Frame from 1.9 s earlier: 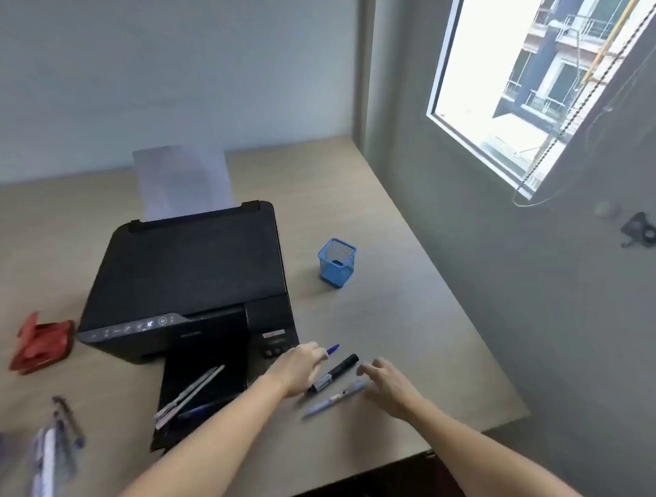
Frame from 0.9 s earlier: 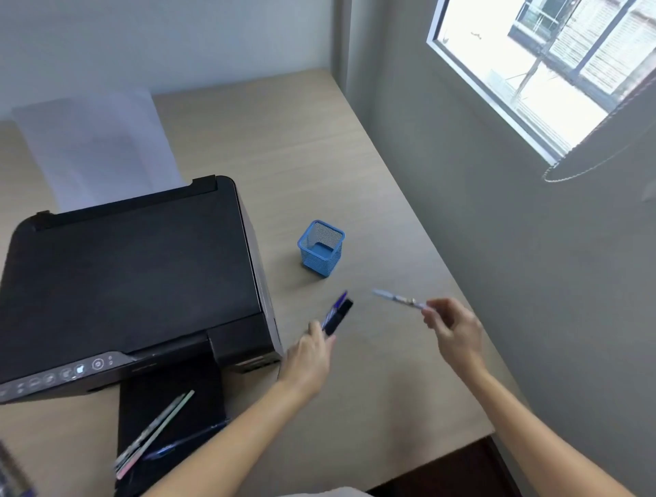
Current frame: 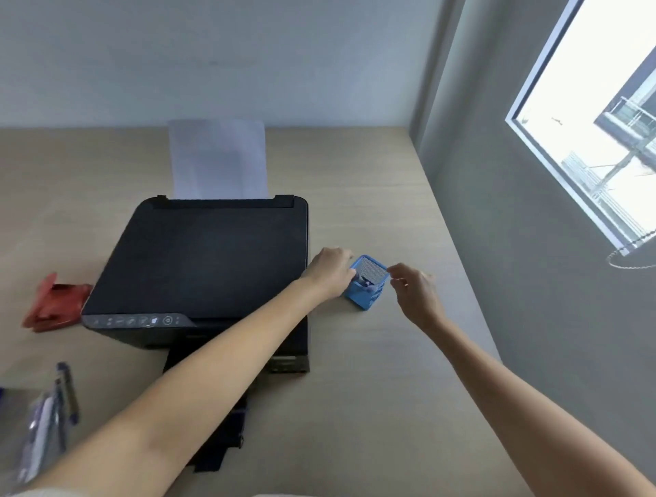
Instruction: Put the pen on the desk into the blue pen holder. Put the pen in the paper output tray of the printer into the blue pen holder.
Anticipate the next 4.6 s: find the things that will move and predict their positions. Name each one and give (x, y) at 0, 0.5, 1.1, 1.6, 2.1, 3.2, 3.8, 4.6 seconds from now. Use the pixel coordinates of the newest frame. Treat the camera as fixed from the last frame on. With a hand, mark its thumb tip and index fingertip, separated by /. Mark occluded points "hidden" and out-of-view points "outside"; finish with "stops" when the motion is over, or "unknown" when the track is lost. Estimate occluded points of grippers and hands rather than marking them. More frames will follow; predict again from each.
bunch of pastel green pens: (184, 400) (184, 400) (179, 399) (198, 402) (273, 332) hidden hidden hidden
blue ballpoint pen: (207, 416) (207, 416) (211, 417) (255, 417) (389, 318) hidden hidden hidden
pair of blue-capped pens: (66, 402) (66, 402) (66, 402) (66, 402) (66, 402) (66, 402) (66, 402) (83, 372)
left hand: (350, 268)/(349, 267) (170, 383)/(175, 386) (167, 401)/(174, 379) (191, 409)/(190, 392) (269, 338)/(270, 342) (282, 236)/(288, 235) outside/(3, 396) (28, 424)/(29, 423)
right hand: (399, 280)/(390, 272) (277, 396)/(280, 394) (240, 416)/(245, 411) (284, 423)/(284, 428) (416, 325)/(412, 324) (333, 237)/(326, 239) (38, 320)/(33, 325) (83, 381)/(92, 373)

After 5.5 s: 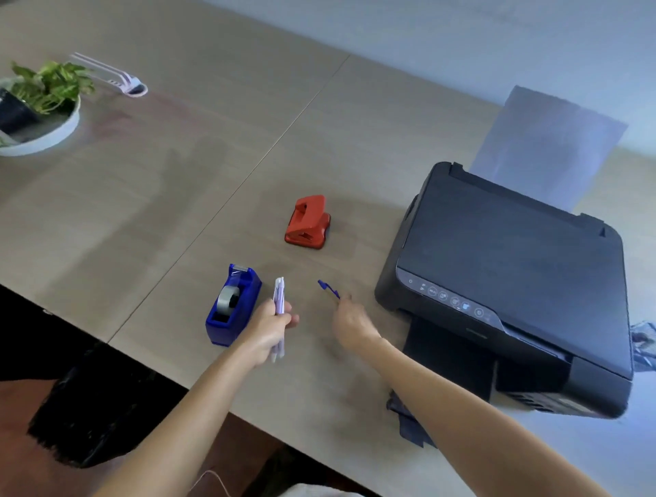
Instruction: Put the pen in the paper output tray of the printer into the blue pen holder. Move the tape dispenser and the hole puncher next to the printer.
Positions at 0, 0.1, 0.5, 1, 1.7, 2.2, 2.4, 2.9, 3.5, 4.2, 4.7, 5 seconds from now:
bunch of white and lilac pens: (279, 316) (295, 295) (516, 229) outside outside hidden hidden hidden hidden hidden hidden hidden
pair of blue-capped pens: (337, 296) (354, 280) (630, 244) outside outside hidden hidden hidden hidden hidden hidden hidden
blue mesh pen holder: (644, 346) (644, 346) (644, 346) (644, 346) (644, 346) (641, 331) (644, 323) (648, 317) stops
blue tape dispenser: (233, 305) (233, 305) (233, 305) (233, 305) (233, 305) (233, 305) (233, 305) (233, 305) (233, 305) (241, 301) (260, 285) (381, 243)
red hole puncher: (308, 222) (308, 222) (308, 222) (308, 222) (308, 222) (308, 222) (308, 222) (308, 222) (308, 222) (307, 223) (333, 195) (464, 170)
left hand: (284, 315)/(291, 308) (303, 291)/(308, 287) (531, 226)/(548, 230) outside outside (639, 287)/(650, 321) (637, 283)/(645, 311) outside (392, 235)/(373, 229) (238, 309)/(240, 304) (269, 284)/(264, 277) (410, 254)/(401, 230)
right hand: (343, 309)/(341, 305) (358, 292)/(353, 294) (627, 229)/(618, 242) outside outside (653, 332)/(635, 332) outside/(642, 318) outside (503, 193)/(485, 201) (306, 221)/(312, 224) (338, 196)/(338, 194) (492, 176)/(485, 171)

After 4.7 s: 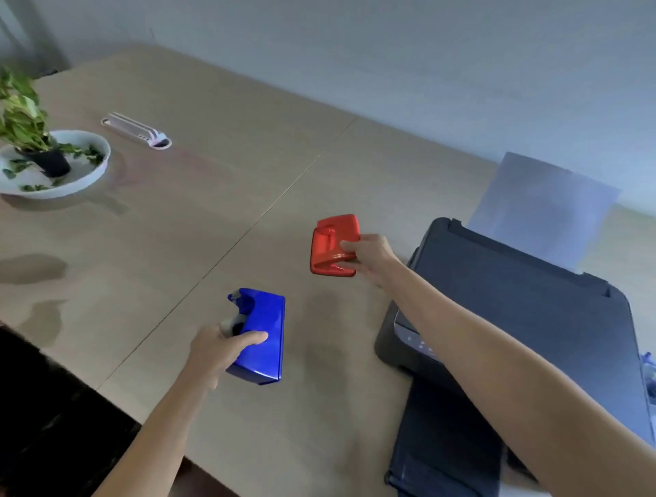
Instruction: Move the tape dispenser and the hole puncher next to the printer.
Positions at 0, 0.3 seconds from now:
blue tape dispenser: (257, 335) (436, 324)
red hole puncher: (335, 246) (460, 228)
left hand: (265, 336)/(261, 328) (406, 314)/(398, 289)
right hand: (339, 248)/(339, 246) (488, 238)/(481, 232)

